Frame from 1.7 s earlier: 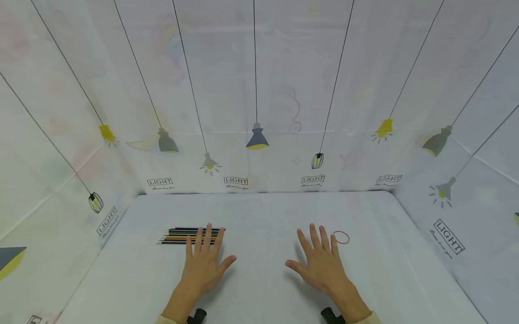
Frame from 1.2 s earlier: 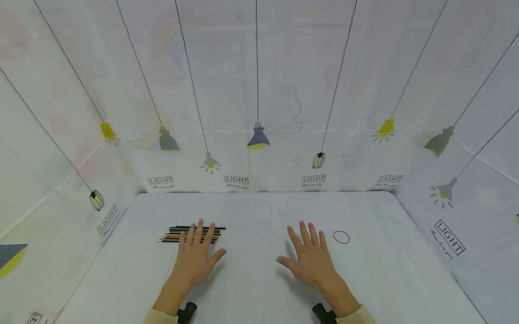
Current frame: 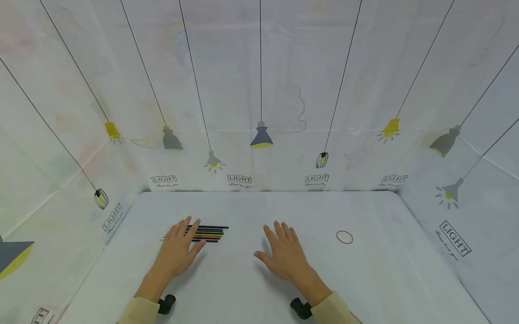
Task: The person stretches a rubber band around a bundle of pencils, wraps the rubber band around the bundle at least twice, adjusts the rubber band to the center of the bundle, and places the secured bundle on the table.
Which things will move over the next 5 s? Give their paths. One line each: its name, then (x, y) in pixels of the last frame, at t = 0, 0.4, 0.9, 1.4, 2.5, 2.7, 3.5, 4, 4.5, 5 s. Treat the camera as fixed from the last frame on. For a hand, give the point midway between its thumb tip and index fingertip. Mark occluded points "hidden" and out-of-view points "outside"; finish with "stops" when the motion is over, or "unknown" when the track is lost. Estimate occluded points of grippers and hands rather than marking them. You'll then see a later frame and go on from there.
left hand: (210, 229) (206, 229) (201, 227) (199, 228) (195, 231) (194, 231) (196, 234) (196, 236) (196, 239) (196, 241)
right hand: (267, 237) (260, 235) (256, 228) (248, 226) (236, 228) (236, 229) (231, 234) (227, 236) (223, 239) (223, 241)

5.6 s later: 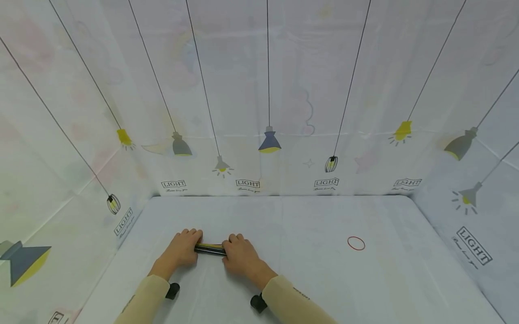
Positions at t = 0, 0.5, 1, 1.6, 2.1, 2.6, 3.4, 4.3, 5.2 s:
bundle of pencils: (206, 248) (207, 250) (208, 251) (210, 252) (212, 250) (217, 251) (223, 252) (230, 248) (235, 245)
left hand: (205, 247) (205, 248) (207, 250) (206, 251) (210, 252) (214, 252) (219, 250) (219, 248) (228, 245)
right hand: (232, 251) (232, 251) (233, 252) (234, 253) (234, 252) (238, 254) (245, 256) (252, 251) (261, 249)

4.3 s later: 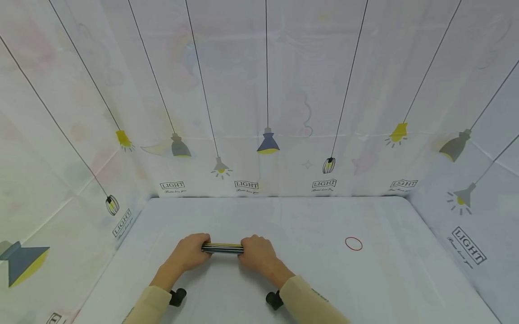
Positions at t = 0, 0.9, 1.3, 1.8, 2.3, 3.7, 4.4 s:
bundle of pencils: (229, 248) (234, 245) (238, 244) (243, 245) (246, 246) (250, 240) (254, 241)
left hand: (217, 249) (226, 245) (231, 244) (237, 245) (244, 246) (245, 241) (251, 239)
right hand: (251, 252) (259, 250) (264, 249) (266, 250) (266, 249) (267, 238) (271, 238)

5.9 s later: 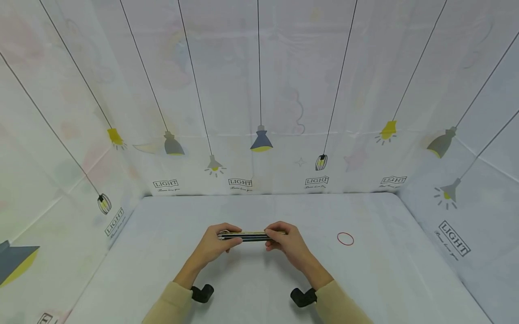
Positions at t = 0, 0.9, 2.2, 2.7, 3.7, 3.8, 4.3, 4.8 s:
bundle of pencils: (252, 237) (257, 237) (262, 237) (263, 236) (264, 237) (265, 238) (266, 241) (268, 242)
left hand: (249, 234) (252, 236) (259, 234) (259, 233) (262, 239) (262, 239) (264, 243) (264, 243)
right hand: (271, 230) (274, 236) (279, 236) (279, 234) (281, 235) (282, 235) stops

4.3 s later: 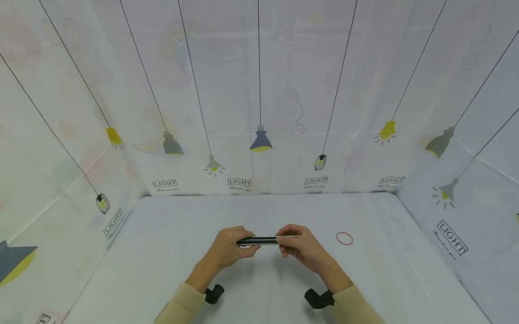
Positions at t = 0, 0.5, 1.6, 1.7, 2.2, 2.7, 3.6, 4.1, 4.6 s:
right hand: (282, 237) (285, 236) (287, 238) (287, 238) (288, 240) (288, 240) (296, 239) (304, 238) (316, 235)

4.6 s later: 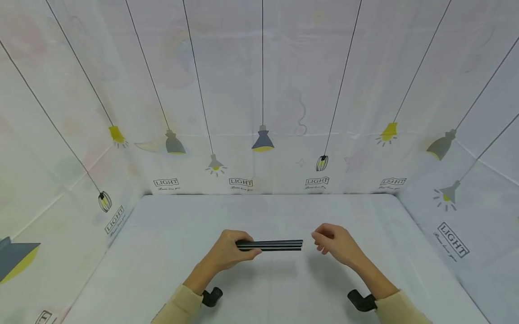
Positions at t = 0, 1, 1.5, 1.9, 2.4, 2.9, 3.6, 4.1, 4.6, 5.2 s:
right hand: (317, 235) (344, 229) (352, 230) (358, 233) (359, 236) (356, 238) (356, 239) (357, 241) (354, 241) (344, 240)

